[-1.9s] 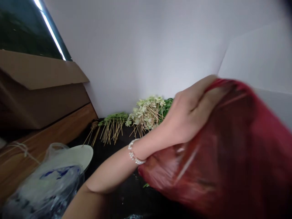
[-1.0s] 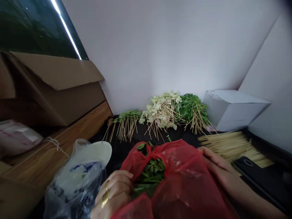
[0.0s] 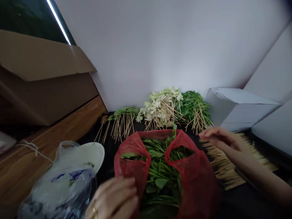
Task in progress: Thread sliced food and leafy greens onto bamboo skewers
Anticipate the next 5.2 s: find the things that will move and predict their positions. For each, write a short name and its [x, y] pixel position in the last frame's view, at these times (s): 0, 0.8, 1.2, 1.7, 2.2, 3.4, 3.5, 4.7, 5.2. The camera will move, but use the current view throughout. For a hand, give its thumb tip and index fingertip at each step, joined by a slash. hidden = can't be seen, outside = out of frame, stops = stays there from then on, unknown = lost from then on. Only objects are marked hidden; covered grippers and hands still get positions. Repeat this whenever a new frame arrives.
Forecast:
red plastic bag of greens: [167, 173] [166, 178] [169, 167] stops
bamboo skewer: hidden hidden hidden hidden hidden hidden hidden [192, 131] [196, 136]
long-stemmed broad green leaf: hidden hidden hidden hidden [147, 156] [133, 166] [133, 166] hidden hidden
leafy green sprig with curved stem: hidden hidden hidden hidden hidden [170, 156] [168, 154] [158, 139] [158, 136]
right hand: [205, 140]/[201, 141] [218, 203]/[194, 184] [239, 154]/[227, 149] [219, 145]/[214, 148] [221, 146]/[214, 146] unknown

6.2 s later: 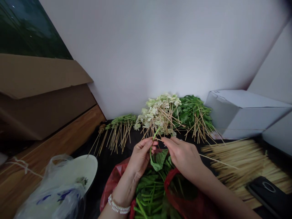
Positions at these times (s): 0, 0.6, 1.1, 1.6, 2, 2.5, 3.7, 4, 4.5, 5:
bamboo skewer: [195, 153] [182, 149] [203, 123] [217, 117] [180, 145] [181, 147] [183, 147] [183, 148] [183, 148] [180, 148]
leafy green sprig with curved stem: [152, 151] [157, 147] [183, 123] [198, 119] [162, 149] [161, 150] [162, 148] [161, 149] [161, 150] [160, 152]
leafy green sprig: hidden hidden [172, 153] [164, 148] [147, 148] [150, 150] [146, 156] [146, 156] [146, 155] [156, 150]
left hand: [155, 141]/[154, 138] [157, 141]/[157, 141] [170, 154]/[175, 146] [157, 141]/[156, 142] [139, 134]/[135, 132] [145, 138]/[141, 135] [143, 138]/[142, 137] [143, 138]/[142, 135] [144, 139]/[143, 137] [155, 144]/[154, 141]
right hand: [171, 145]/[162, 141] [168, 144]/[165, 146] [201, 121]/[196, 119] [216, 117]/[210, 114] [172, 141]/[165, 140] [169, 143]/[162, 143] [171, 144]/[164, 143] [170, 144]/[163, 144] stops

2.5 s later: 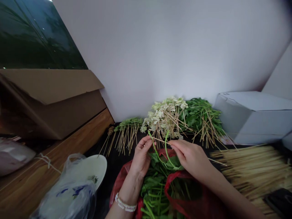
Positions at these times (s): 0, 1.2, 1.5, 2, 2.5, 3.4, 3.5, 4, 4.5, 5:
bamboo skewer: [187, 150] [189, 150] [190, 151] [189, 151] [186, 151] [206, 133] [207, 132] [200, 138] [194, 153] [194, 153]
leafy green sprig with curved stem: [167, 152] [168, 151] [167, 151] [167, 152] [166, 154] [189, 129] [190, 129] [183, 134] [168, 150] [169, 151]
leafy green sprig: [156, 152] [152, 158] [153, 157] [152, 157] [162, 152] [181, 129] [181, 129] [176, 137] [163, 151] [164, 152]
green sprig with large leaf: hidden hidden hidden hidden hidden [172, 163] [171, 158] [152, 155] stops
left hand: [151, 140]/[147, 137] [150, 140]/[149, 138] [149, 140]/[149, 137] [150, 141]/[149, 139] [161, 145]/[160, 143] [175, 161]/[177, 161] [170, 152]/[170, 153] [147, 135]/[152, 135] [147, 136]/[151, 134] [151, 141]/[150, 135]
right hand: [175, 146]/[168, 145] [177, 146]/[170, 146] [176, 147]/[169, 146] [177, 147]/[169, 147] [176, 147]/[167, 146] [203, 129]/[195, 125] [204, 129]/[195, 124] [195, 137]/[187, 132] [179, 150]/[169, 151] [181, 150]/[171, 148]

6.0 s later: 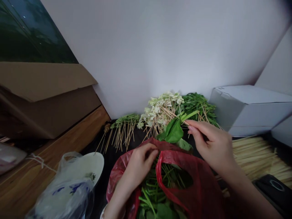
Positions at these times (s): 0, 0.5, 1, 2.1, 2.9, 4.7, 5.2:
red plastic bag of greens: [163, 184] [166, 190] stops
bamboo skewer: [195, 128] [194, 130] [195, 134] [193, 136] [192, 140] [185, 141] [204, 128]
leafy green sprig with curved stem: [182, 129] [180, 130] [179, 132] [177, 134] [172, 139] [171, 139] [197, 125]
leafy green sprig: [177, 128] [175, 129] [173, 131] [172, 135] [167, 140] [167, 141] [190, 128]
green sprig with large leaf: [173, 131] [172, 133] [171, 136] [170, 140] [166, 147] [168, 149] [194, 135]
long green sprig with small leaves: hidden hidden [150, 190] [147, 151] [142, 158] [156, 153] [177, 144]
left hand: [159, 154]/[162, 155] [152, 161]/[156, 163] [151, 192]/[154, 197] [135, 134]/[134, 127] [137, 138]/[135, 133] [145, 145]/[156, 146] [163, 163]/[163, 162]
right hand: [192, 128]/[184, 124] [190, 129]/[183, 125] [189, 131]/[181, 126] [188, 133]/[179, 129] [182, 138]/[174, 134] [180, 139]/[171, 135] [200, 128]/[195, 123]

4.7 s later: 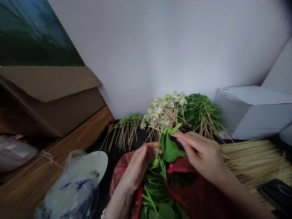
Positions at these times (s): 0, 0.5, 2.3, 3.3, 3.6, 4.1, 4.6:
bamboo skewer: [187, 141] [206, 129] [196, 132] [203, 130] [207, 129] [204, 129] [187, 144]
leafy green sprig with curved stem: [173, 139] [199, 125] [188, 130] [196, 127] [198, 125] [195, 126] [174, 141]
leafy green sprig: [169, 141] [192, 128] [183, 133] [190, 132] [191, 129] [188, 132] [170, 148]
green sprig with large leaf: [170, 148] [195, 136] [185, 142] [195, 143] [194, 138] [193, 140] [172, 155]
long green sprig with small leaves: [158, 152] [179, 144] [169, 133] [172, 141] [178, 128] [176, 131] [159, 150]
thin-stemmed green sprig: hidden hidden hidden hidden hidden [154, 172] [137, 153]
left hand: [148, 144]/[159, 146] [165, 162]/[165, 162] unknown
right hand: [182, 140]/[173, 135] [202, 129]/[197, 124] [196, 132]/[189, 129] [202, 130]/[195, 127] [205, 128]/[198, 124] [203, 130]/[196, 127] [184, 142]/[175, 141]

